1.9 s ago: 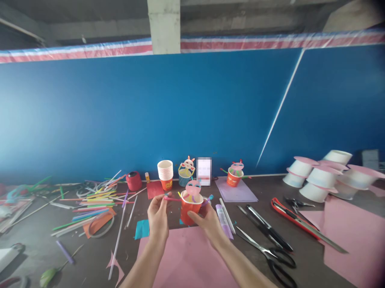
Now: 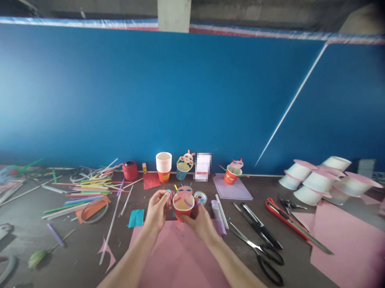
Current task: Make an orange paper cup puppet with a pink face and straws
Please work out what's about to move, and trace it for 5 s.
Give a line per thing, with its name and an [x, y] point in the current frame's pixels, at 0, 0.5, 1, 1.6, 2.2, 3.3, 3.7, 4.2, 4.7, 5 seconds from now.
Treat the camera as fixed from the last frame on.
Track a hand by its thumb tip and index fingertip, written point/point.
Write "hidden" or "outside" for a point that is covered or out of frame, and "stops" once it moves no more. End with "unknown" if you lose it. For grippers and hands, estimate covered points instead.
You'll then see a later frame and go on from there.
orange paper cup puppet with pink face and straws: [183, 206] [181, 209] [185, 204] [189, 214] [190, 219] [191, 225] stops
small blue paper piece: [168, 191] [160, 192] [166, 199] hidden hidden hidden hidden hidden [185, 228] [186, 227]
left hand: [169, 193]/[168, 194] [163, 193]/[162, 195] [168, 198]/[167, 200] [179, 209]/[180, 211] [184, 216]/[187, 219] [185, 225]/[190, 227] [185, 225]/[189, 227] [186, 223]/[188, 226] [187, 227]/[187, 229] [188, 227]/[189, 228]
right hand: [182, 215]/[186, 200] [179, 217]/[184, 202] [187, 208]/[189, 196] [197, 206]/[190, 198] [194, 219]/[189, 210] [194, 224]/[189, 219] [194, 220]/[189, 215] [193, 225]/[192, 216] [192, 224]/[194, 220] [194, 221]/[193, 218]

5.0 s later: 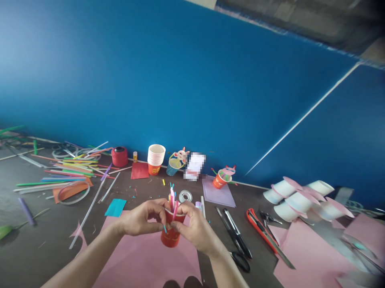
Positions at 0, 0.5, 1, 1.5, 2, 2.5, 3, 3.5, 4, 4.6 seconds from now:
orange paper cup puppet with pink face and straws: [172, 226] [175, 224] [173, 226] [171, 222] [171, 233] [169, 233] [169, 233] [171, 225] [174, 239] [172, 240]
small blue paper piece: [165, 228] [173, 210] [172, 202] [170, 203] [170, 206] [172, 207] [172, 206] [178, 206] stops
left hand: [167, 228]/[167, 229] [172, 209]/[172, 211] [171, 204]/[170, 208] [169, 204]/[167, 208] [169, 207]/[168, 210] [172, 208]/[170, 212] [172, 210]/[171, 214] [174, 210]/[174, 209] [180, 212]/[180, 210] [182, 214]/[182, 212]
right hand: [174, 222]/[174, 219] [176, 214]/[179, 222] [175, 213]/[177, 219] [171, 220]/[172, 219] [178, 211]/[177, 208] [177, 209]/[175, 211] [178, 210]/[176, 213] [183, 206]/[181, 210] stops

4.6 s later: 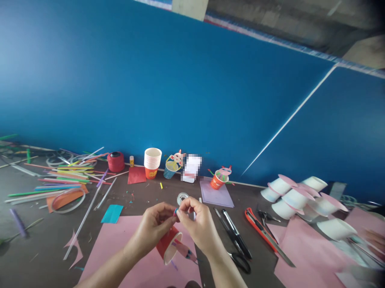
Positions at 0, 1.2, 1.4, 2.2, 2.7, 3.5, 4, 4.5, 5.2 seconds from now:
orange paper cup puppet with pink face and straws: [169, 244] [162, 213] [161, 208] [169, 211] [167, 213] [169, 211] [163, 207] [140, 190] [146, 196]
small blue paper piece: [176, 211] [144, 185] [141, 185] [159, 192] [159, 196] [153, 192] [142, 185] [120, 178] [127, 182]
left hand: [178, 216]/[179, 214] [147, 188]/[149, 188] [143, 188]/[145, 187] [159, 197]/[160, 197] [159, 199]/[160, 200] [155, 196]/[156, 197] [145, 191]/[145, 189] [124, 181]/[125, 179] [131, 186]/[132, 184]
right hand: [181, 210]/[180, 213] [179, 212]/[175, 197] [170, 227]/[168, 194] [171, 220]/[170, 197] [170, 225]/[168, 199] [173, 221]/[173, 194] [175, 218]/[176, 192] [169, 217]/[165, 208] [168, 206]/[165, 206]

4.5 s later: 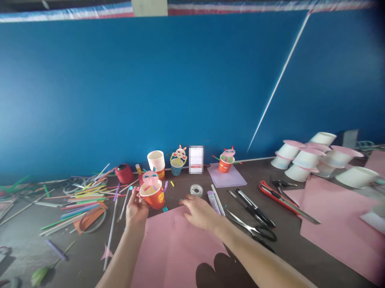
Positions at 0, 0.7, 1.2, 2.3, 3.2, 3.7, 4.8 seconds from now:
orange paper cup puppet with pink face and straws: [153, 194] [160, 198] [172, 202] [177, 203] [181, 203] stops
small blue paper piece: [131, 188] [139, 190] [149, 191] [153, 192] [156, 192] [158, 192] [158, 196]
left hand: [136, 190]/[136, 188] [144, 193]/[144, 191] [153, 195]/[154, 192] [157, 197]/[158, 194] [160, 196]/[160, 194] [162, 196]/[162, 195] [167, 199]/[169, 193]
right hand: [187, 211]/[180, 204] [183, 201]/[181, 202] [196, 200]/[195, 199] [196, 198]/[195, 194] [199, 196]/[198, 196] stops

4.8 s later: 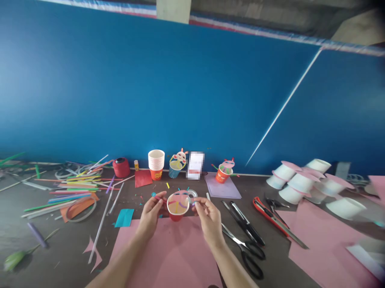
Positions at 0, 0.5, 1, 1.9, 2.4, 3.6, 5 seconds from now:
small blue paper piece: [153, 194] [163, 196] [166, 197] [157, 192] [155, 195] [158, 196] hidden
left hand: [162, 199]/[165, 193] [168, 202]/[171, 193] [174, 214]/[173, 192] [163, 198]/[161, 191] [158, 195]/[160, 192] [159, 196]/[162, 195] unknown
right hand: [196, 202]/[193, 200] [195, 201]/[192, 200] [194, 203]/[192, 201] [196, 205]/[194, 203] [196, 205]/[194, 203] [197, 203]/[195, 198] [212, 199]/[208, 196]

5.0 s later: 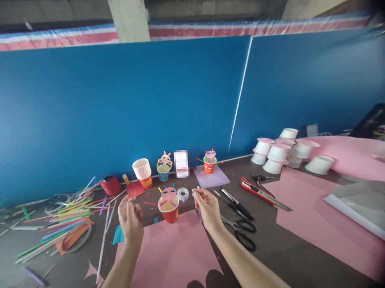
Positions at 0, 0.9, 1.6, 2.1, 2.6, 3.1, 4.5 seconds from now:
small blue paper piece: hidden [146, 198] [161, 225] [175, 222] [174, 224] [169, 228] [172, 228]
right hand: [195, 192]/[192, 191] [191, 195]/[187, 193] [192, 196]/[188, 195] [181, 220]/[172, 218] [179, 222]/[168, 222] [181, 227]/[169, 228] [204, 207]/[200, 199]

